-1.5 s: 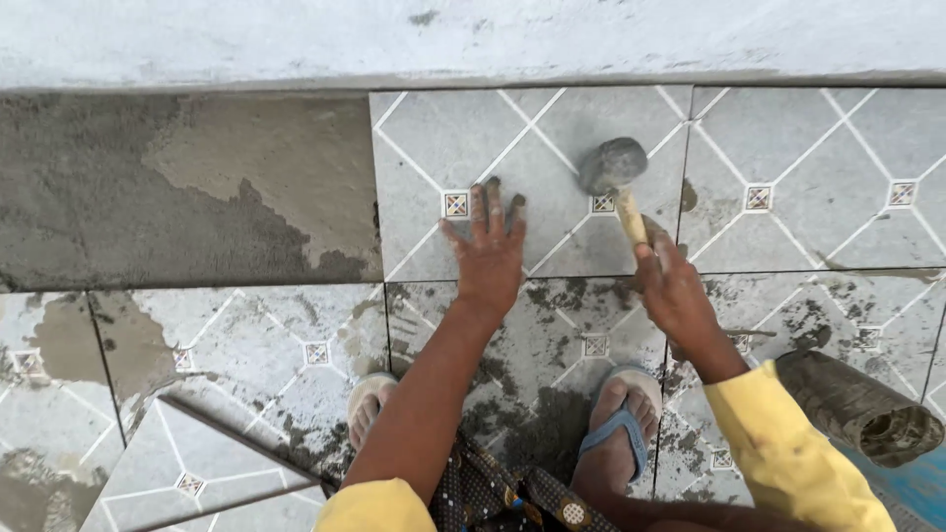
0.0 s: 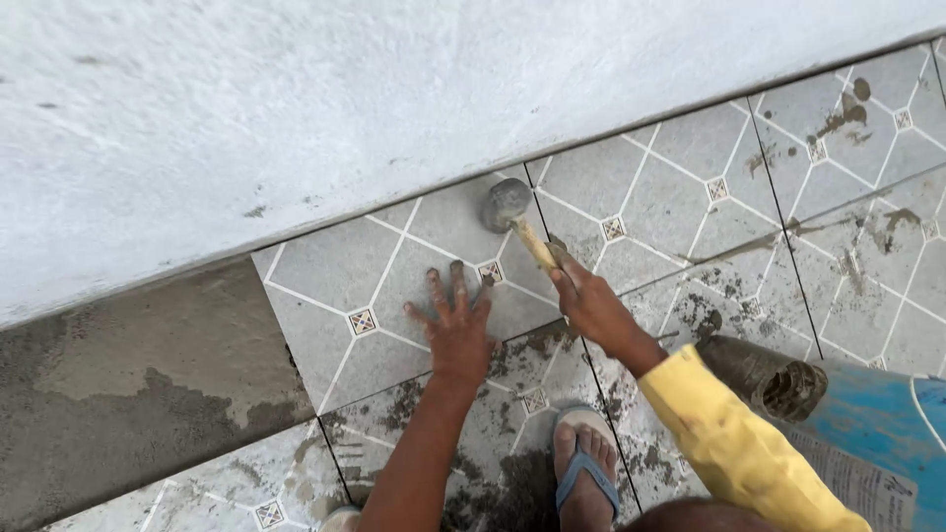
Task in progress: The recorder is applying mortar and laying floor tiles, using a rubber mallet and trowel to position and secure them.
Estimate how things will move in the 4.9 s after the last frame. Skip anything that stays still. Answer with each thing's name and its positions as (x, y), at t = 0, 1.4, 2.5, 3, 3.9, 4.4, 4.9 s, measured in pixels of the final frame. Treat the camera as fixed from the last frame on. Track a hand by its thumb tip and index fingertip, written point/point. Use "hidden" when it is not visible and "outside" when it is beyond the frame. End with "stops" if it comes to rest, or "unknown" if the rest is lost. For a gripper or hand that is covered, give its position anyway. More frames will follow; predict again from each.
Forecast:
rubber mallet with wooden handle: (522, 228) (550, 251) (549, 258) (504, 257) (515, 247) (495, 234) (490, 207)
left hand: (496, 341)/(488, 276) (494, 327)/(484, 266) (492, 320)/(472, 263) (464, 339)/(435, 267) (406, 352)/(392, 303) stops
right hand: (555, 274)/(551, 245) (568, 305)/(567, 277) (580, 314)/(572, 289) (542, 304)/(538, 270) (550, 294)/(546, 255) (537, 278)/(533, 241) (536, 255)/(528, 219)

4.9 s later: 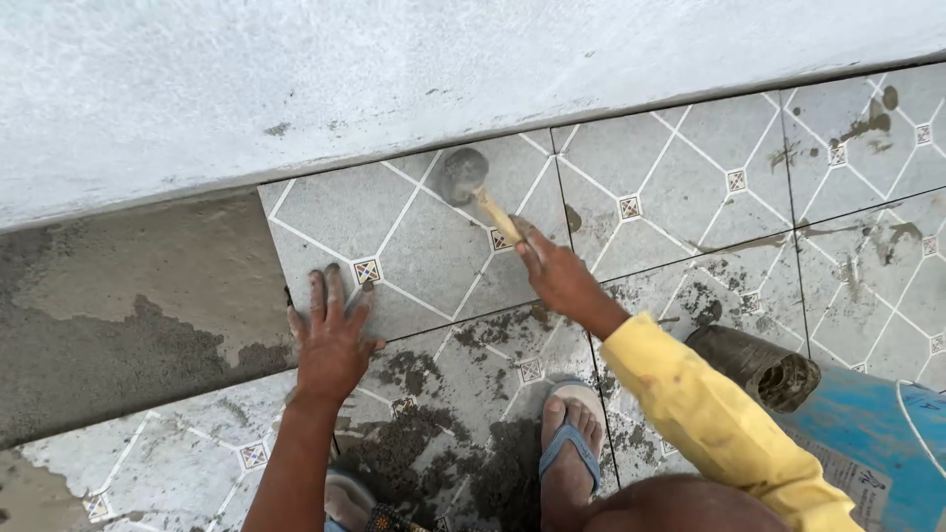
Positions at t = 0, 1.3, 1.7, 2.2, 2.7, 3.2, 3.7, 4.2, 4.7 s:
rubber mallet with wooden handle: (482, 198) (536, 269) (546, 258) (589, 260) (606, 216) (444, 165) (424, 194) (399, 186) (405, 186)
left hand: (382, 341)/(372, 291) (493, 320)/(462, 252) (492, 315)/(463, 240) (527, 294)/(516, 235) (563, 253)/(566, 210) (562, 237)/(569, 201) (574, 246)/(583, 234) (384, 351)/(361, 296) (347, 293)/(332, 237)
right hand: (522, 252)/(518, 216) (564, 319)/(562, 288) (569, 317)/(565, 287) (600, 321)/(599, 298) (626, 280)/(630, 254) (494, 217)/(489, 181) (465, 231)/(460, 196) (444, 229)/(444, 190) (446, 243)/(449, 209)

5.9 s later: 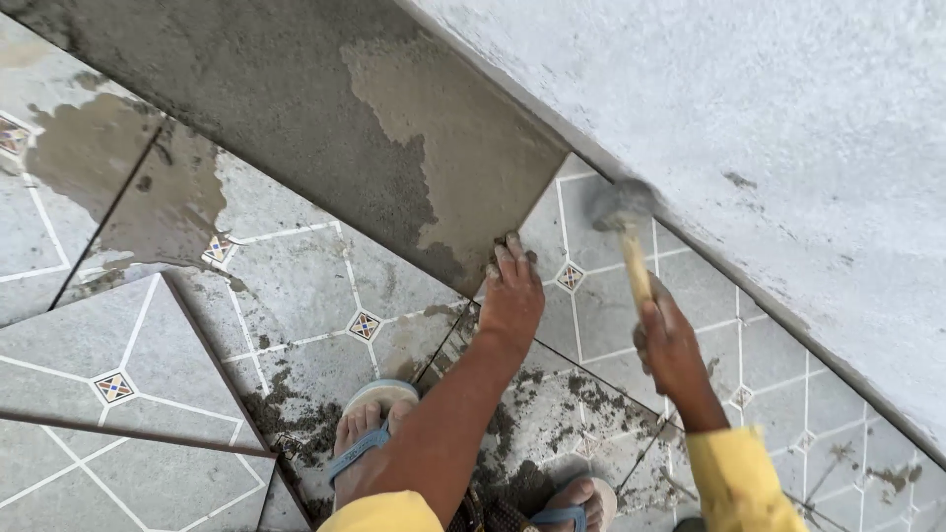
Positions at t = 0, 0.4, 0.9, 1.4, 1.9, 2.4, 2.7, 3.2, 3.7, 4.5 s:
rubber mallet with wooden handle: (630, 236) (628, 241) (654, 253) (644, 250) (681, 258) (690, 281) (686, 285) (703, 333) (657, 323) (580, 238)
left hand: (511, 308)/(526, 254) (508, 308)/(524, 253) (506, 310)/(514, 251) (509, 287)/(505, 245) (511, 328)/(493, 249) (506, 327)/(486, 253) (502, 318)/(480, 252) (492, 301)/(482, 252) (491, 298)/(482, 253) (502, 287)/(492, 239)
right hand: (642, 295)/(645, 274) (649, 308)/(649, 286) (658, 316)/(656, 295) (672, 305)/(673, 283) (700, 321)/(694, 299) (709, 333)/(704, 313) (705, 347)/(701, 326) (699, 394)/(685, 371) (687, 382)/(683, 360) (611, 294)/(610, 266)

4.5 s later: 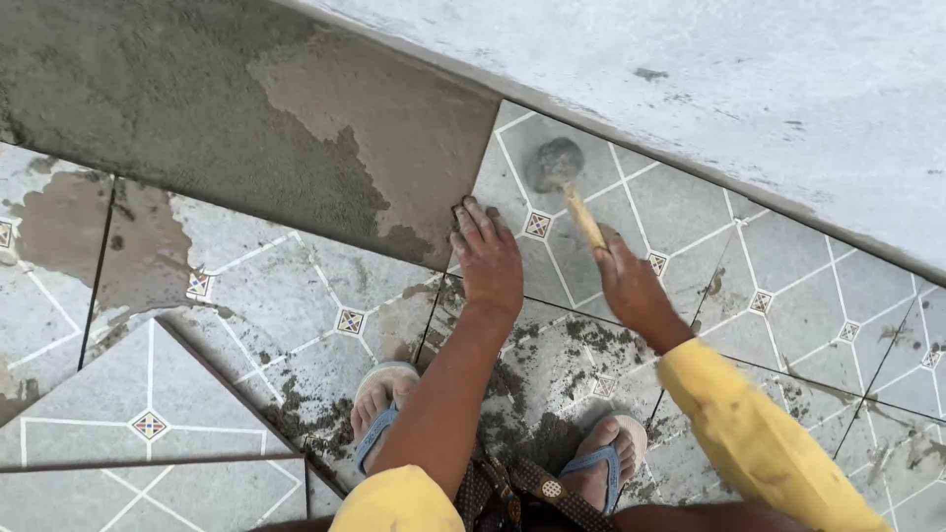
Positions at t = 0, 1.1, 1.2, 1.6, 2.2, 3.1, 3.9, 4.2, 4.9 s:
rubber mallet with wooden handle: (571, 197) (670, 213) (674, 224) (694, 244) (642, 287) (667, 298) (675, 293) (687, 250) (660, 284)
left hand: (502, 256)/(486, 209) (477, 265)/(461, 215) (478, 266)/(461, 214) (479, 267)/(462, 213) (491, 310)/(455, 234) (500, 309)/(466, 230) (488, 305)/(460, 226) stops
right hand: (606, 251)/(606, 222) (686, 271)/(677, 254) (697, 272)/(690, 258) (717, 290)/(714, 278) (663, 343)/(662, 323) (680, 357)/(678, 336) (682, 352)/(682, 333) (692, 308)/(685, 294) (676, 333)/(673, 314)

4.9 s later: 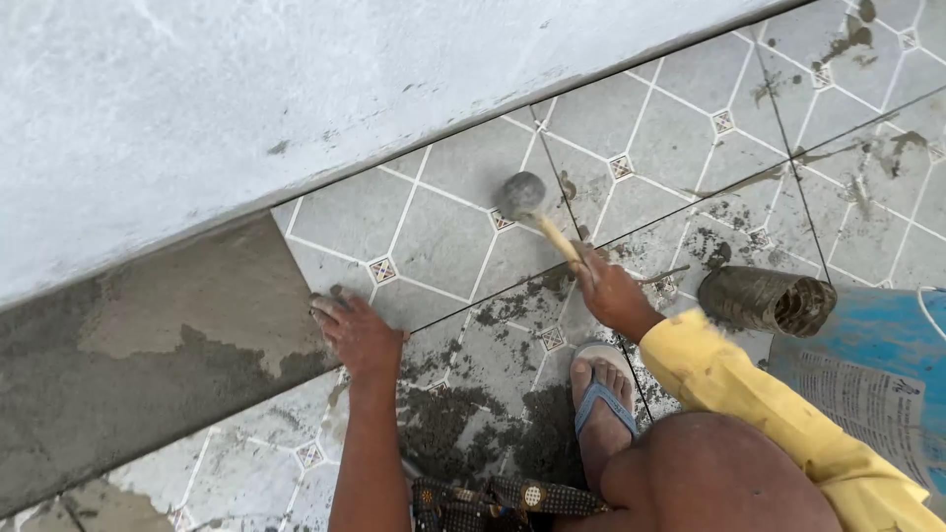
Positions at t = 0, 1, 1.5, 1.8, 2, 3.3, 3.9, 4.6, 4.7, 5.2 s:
rubber mallet with wooden handle: (541, 220) (445, 281) (526, 238) (589, 227) (608, 228) (743, 120) (607, 146) (595, 120) (611, 120) (656, 51)
left hand: (407, 335)/(334, 293) (416, 337)/(341, 294) (406, 334)/(338, 291) (493, 289)/(474, 254) (551, 259)/(543, 207) (554, 233)/(497, 169) (553, 232)/(500, 167) (556, 226)/(499, 162) (556, 228)/(499, 163) (494, 237)/(446, 160)
right hand: (577, 258)/(577, 236) (502, 322)/(493, 290) (563, 291)/(560, 260) (612, 285)/(602, 265) (633, 283)/(625, 263) (666, 124)/(669, 104) (588, 157)/(587, 141) (570, 131)/(568, 117) (566, 136)/(562, 122) (579, 79)/(587, 63)

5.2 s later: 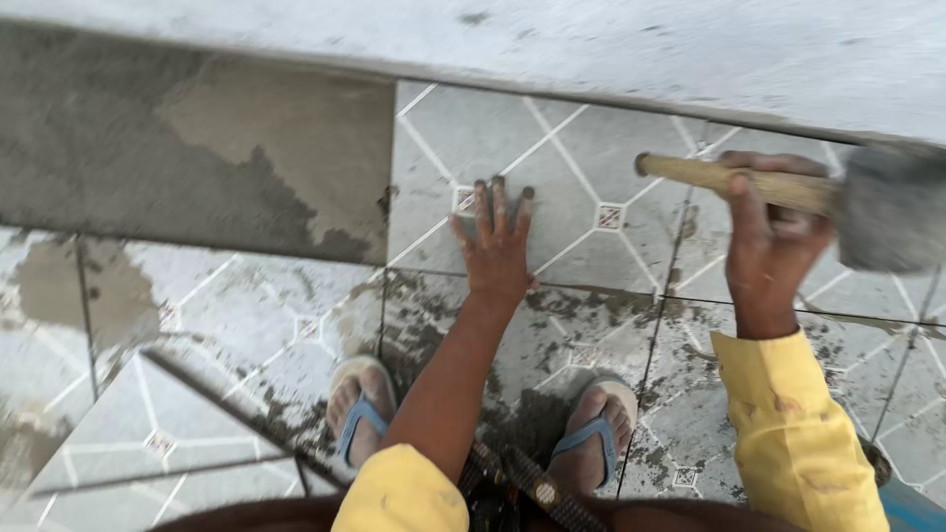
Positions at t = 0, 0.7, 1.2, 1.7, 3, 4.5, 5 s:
rubber mallet with wooden handle: (816, 194) (689, 210) (643, 197) (587, 195) (701, 261) (754, 281) (740, 295)
left hand: (537, 285)/(525, 190) (460, 263)/(484, 191) (478, 259)/(484, 194) (488, 251)/(485, 189) (471, 300)/(446, 205) (467, 305)/(440, 210) (466, 308)/(443, 215)
right hand: (714, 181)/(731, 170) (623, 206)/(626, 191) (581, 187)/(582, 168) (552, 195)/(553, 178) (647, 250)/(658, 233) (697, 266)/(710, 256) (705, 276)/(717, 266)

